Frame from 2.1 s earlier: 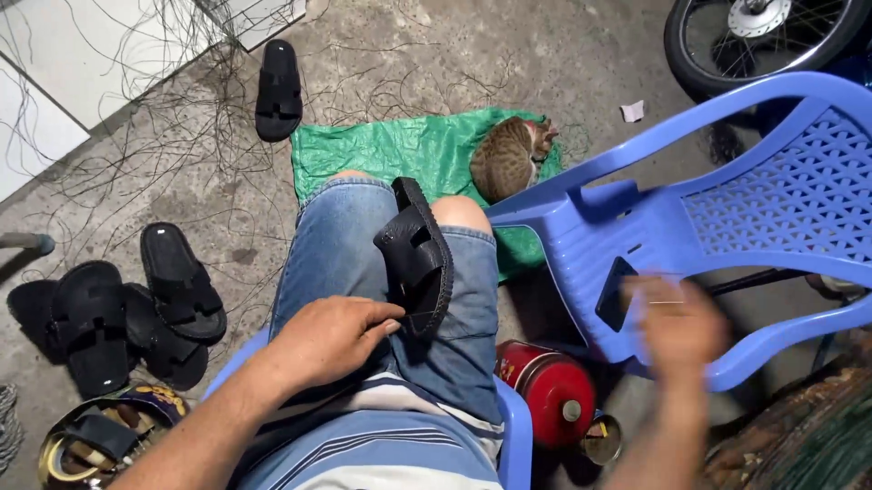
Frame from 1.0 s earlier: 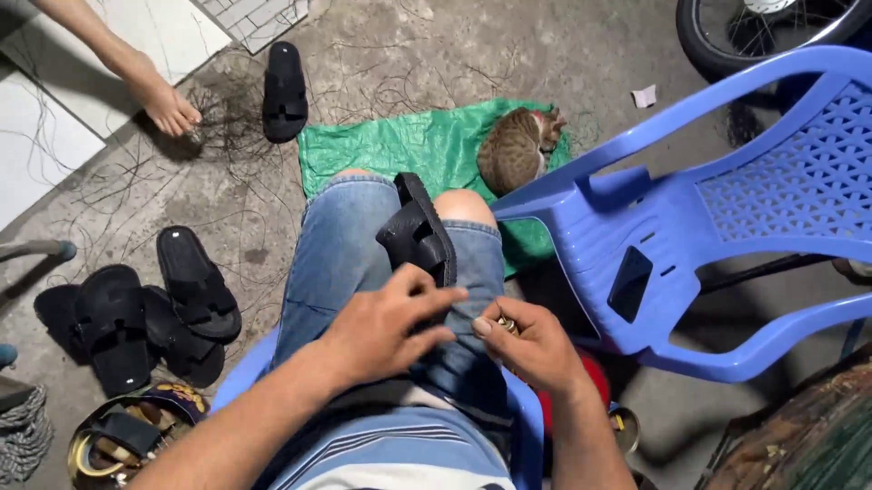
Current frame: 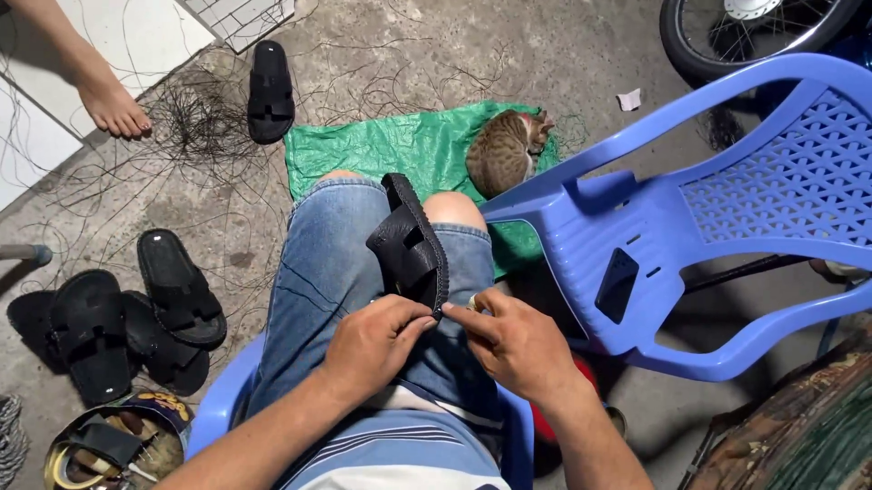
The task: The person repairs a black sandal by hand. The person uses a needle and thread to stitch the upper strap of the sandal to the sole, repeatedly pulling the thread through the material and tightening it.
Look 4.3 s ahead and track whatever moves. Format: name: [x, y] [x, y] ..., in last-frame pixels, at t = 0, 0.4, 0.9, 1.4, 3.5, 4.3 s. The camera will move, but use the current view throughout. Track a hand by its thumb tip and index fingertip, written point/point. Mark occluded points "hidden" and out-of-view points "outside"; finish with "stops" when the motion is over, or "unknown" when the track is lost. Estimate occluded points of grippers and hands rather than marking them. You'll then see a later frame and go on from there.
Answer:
black slide sandal: [411, 248] [414, 248] [386, 247] [401, 238] [391, 252] [396, 245]
stitching awl needle: [473, 304] [469, 302] [446, 297] [455, 299] [643, 266] [468, 309]
black stitching thread: hidden hidden hidden hidden [401, 306] [425, 310]
left hand: [428, 320]/[432, 317] [437, 319]/[442, 314] [384, 344]/[381, 338] [413, 321]/[420, 294] [366, 325]/[372, 311] [415, 320]/[411, 289]
right hand: [473, 332]/[448, 313] [467, 326]/[450, 311] [441, 323]/[427, 309] [450, 323]/[439, 308] [649, 269]/[632, 242] [441, 311]/[440, 311]

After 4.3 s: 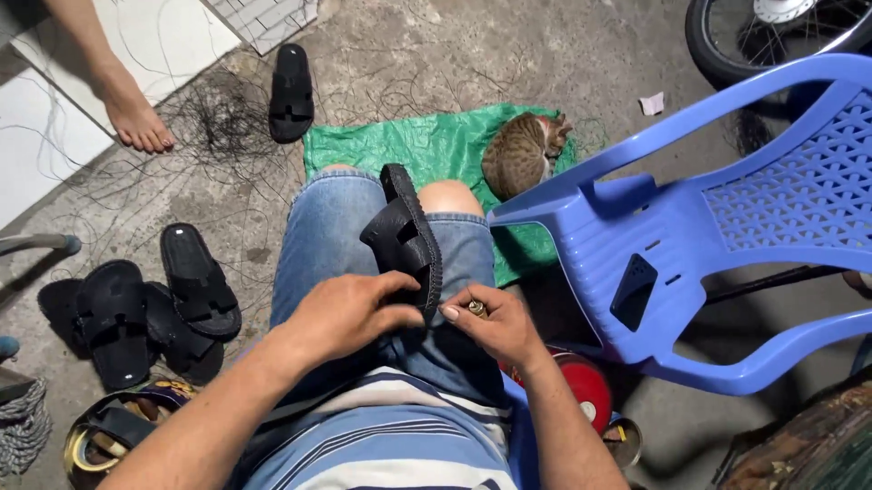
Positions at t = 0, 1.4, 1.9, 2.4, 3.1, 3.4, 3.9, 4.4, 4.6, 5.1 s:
black slide sandal: [406, 242] [356, 273] [346, 265] [373, 244] [411, 223] [412, 239] [409, 262] [414, 261] stops
stitching awl needle: [476, 309] [659, 287] [656, 289] [476, 322] [477, 320] [478, 270] [474, 270] [464, 289] stops
right hand: [447, 310]/[446, 310] [622, 278]/[659, 288] [626, 275]/[655, 282] [455, 317]/[472, 272] [452, 314]/[460, 275] [449, 273]/[455, 244] [467, 281]/[464, 247] [469, 314]/[444, 293] [471, 314]/[443, 293] [464, 317]/[448, 301]

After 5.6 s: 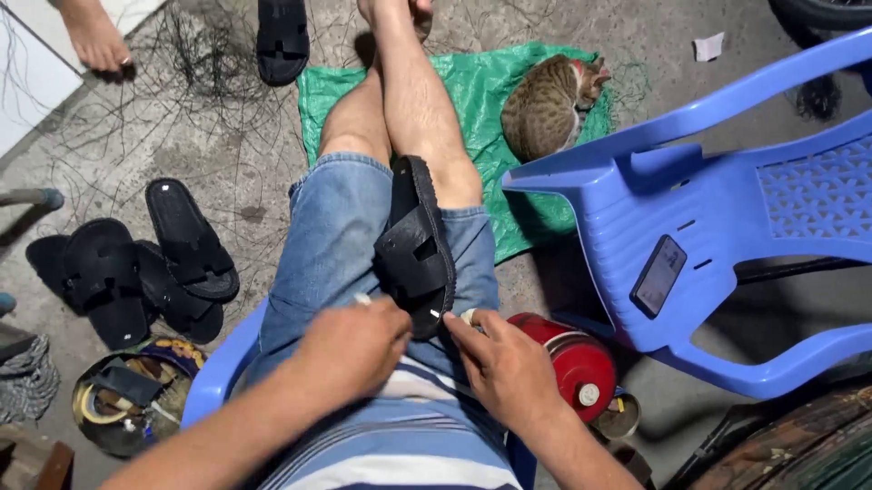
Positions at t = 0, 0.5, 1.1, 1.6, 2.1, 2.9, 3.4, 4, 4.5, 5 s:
stitching awl needle: [467, 317] [466, 314] [486, 334] [458, 309] [667, 303] [481, 327] [480, 335] [471, 315] [462, 311] [471, 309]
black stitching thread: hidden hidden hidden [424, 318] [416, 324] [402, 334] [431, 327] [376, 315] hidden hidden
left hand: [409, 337]/[404, 332] [426, 318]/[428, 308] [417, 311]/[429, 310] [398, 338]/[408, 304] [379, 305]/[386, 293] [375, 370]/[390, 359] [409, 305]/[410, 299] [133, 241]/[121, 220] [417, 328]/[419, 319] [435, 321]/[440, 315]
right hand: [463, 347]/[449, 315] [463, 340]/[451, 315] [502, 361]/[483, 319] [450, 339]/[443, 340] [674, 300]/[676, 313] [453, 329]/[444, 319] [456, 338]/[450, 338] [474, 350]/[451, 319] [460, 339]/[438, 321] [468, 336]/[450, 318]

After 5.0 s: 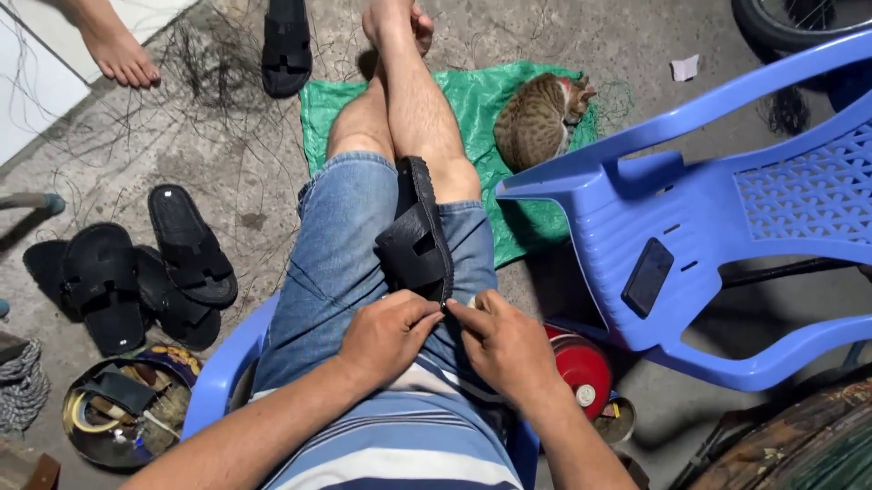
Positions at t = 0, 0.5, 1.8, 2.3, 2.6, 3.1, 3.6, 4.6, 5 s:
black slide sandal: [417, 237] [415, 248] stops
stitching awl needle: [470, 302] [465, 304] [488, 319] [441, 327] [686, 270] [464, 313] [474, 307] [505, 276] [464, 296]
black stitching thread: hidden hidden hidden hidden hidden hidden [307, 374] [400, 293] [401, 296]
left hand: [436, 315]/[441, 310] [404, 332]/[403, 328] [411, 318]/[426, 287] [391, 328]/[400, 281] [380, 290]/[382, 278] [398, 330]/[401, 325] [312, 391]/[337, 404] [322, 255]/[329, 258] [263, 271]/[280, 238]
right hand: [468, 329]/[450, 312] [463, 328]/[446, 312] [465, 313]/[463, 316] [421, 326]/[410, 310] [717, 270]/[701, 286] [439, 312]/[436, 297] [445, 310]/[440, 305] [501, 296]/[486, 263] [467, 328]/[445, 303]

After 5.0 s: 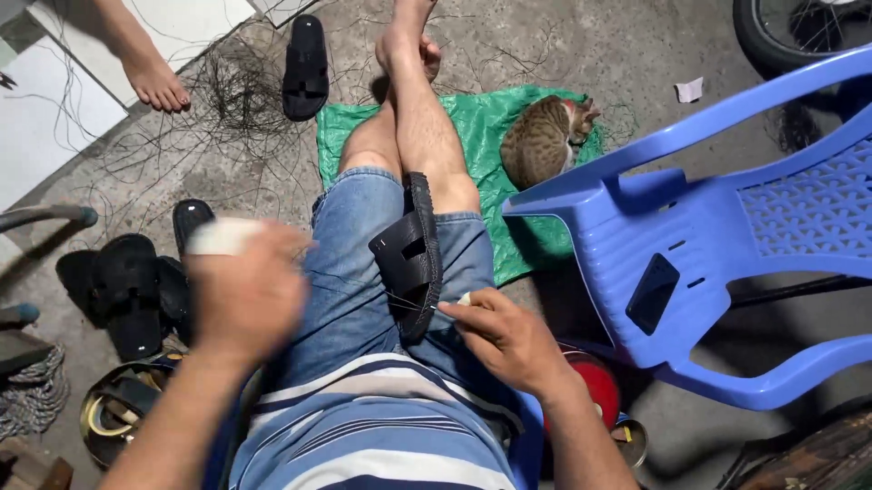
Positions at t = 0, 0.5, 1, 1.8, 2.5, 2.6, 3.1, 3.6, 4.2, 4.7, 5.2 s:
black slide sandal: [410, 256] [415, 251] [416, 244] [421, 246] [409, 255] [409, 257] [407, 258] [392, 251] [405, 258] [406, 245] [405, 258]
stitching awl needle: [462, 301] [464, 307] [463, 298] [466, 303] [482, 313] [468, 303] [562, 254] [482, 286] [472, 326] [473, 325] [460, 301]
black stitching thread: [402, 301] hidden hidden hidden [436, 307] [427, 308] hidden hidden hidden [437, 326] [396, 304]
left hand: [273, 274]/[290, 242] [429, 323]/[433, 317] [436, 317]/[440, 310] [428, 316]/[435, 294] [408, 321]/[418, 275] [402, 332]/[411, 278] [390, 297]/[396, 285] [364, 314]/[378, 315] [402, 321]/[408, 286] [421, 329]/[427, 312] [339, 284]/[360, 263]
right hand: [464, 332]/[443, 308] [465, 334]/[442, 313] [460, 319]/[448, 308] [461, 327]/[447, 309] [459, 314]/[456, 310] [461, 313]/[451, 316] [564, 249]/[563, 262] [464, 314]/[472, 278] [440, 322]/[432, 319] [454, 323]/[449, 316] [466, 331]/[438, 304]

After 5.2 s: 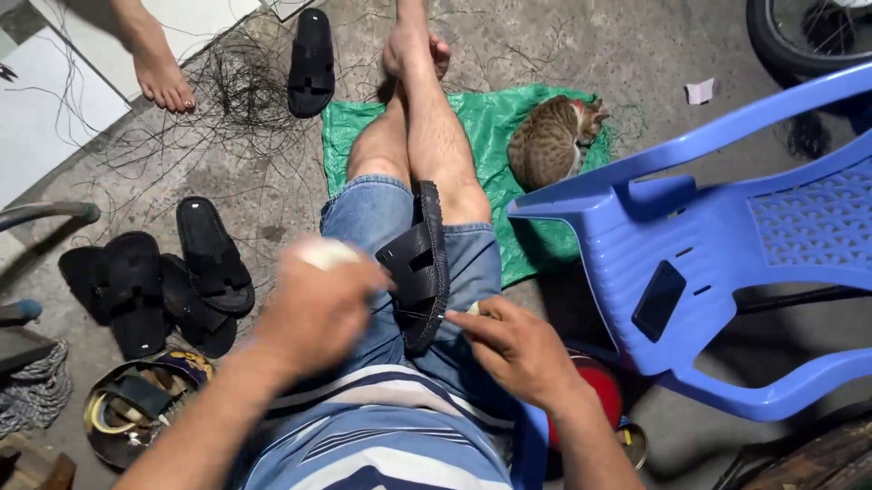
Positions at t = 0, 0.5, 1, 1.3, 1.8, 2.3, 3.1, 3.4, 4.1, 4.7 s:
black slide sandal: [417, 267] [417, 257] [425, 254] [424, 251] [424, 256] [425, 255] [421, 263] stops
stitching awl needle: [471, 310] [467, 309] [475, 313] [468, 306] [462, 321] [468, 325] [475, 346] [522, 309] [479, 325] [482, 338]
black stitching thread: [407, 313] hidden hidden hidden hidden hidden hidden hidden [410, 346] [441, 331]
left hand: [350, 292]/[372, 271] [430, 330]/[429, 320] [443, 329]/[441, 323] [443, 326]/[444, 322] [427, 338]/[433, 337] [432, 330]/[456, 313] [416, 351]/[429, 297] [408, 307]/[411, 309] [406, 374]/[421, 393] [422, 327]/[426, 317]
right hand: [477, 340]/[449, 313] [475, 336]/[444, 312] [469, 342]/[454, 311] [465, 332]/[453, 317] [460, 350]/[445, 327] [469, 357]/[451, 328] [449, 344]/[436, 333] [531, 300]/[532, 297] [453, 325]/[450, 323] [454, 341]/[457, 347]

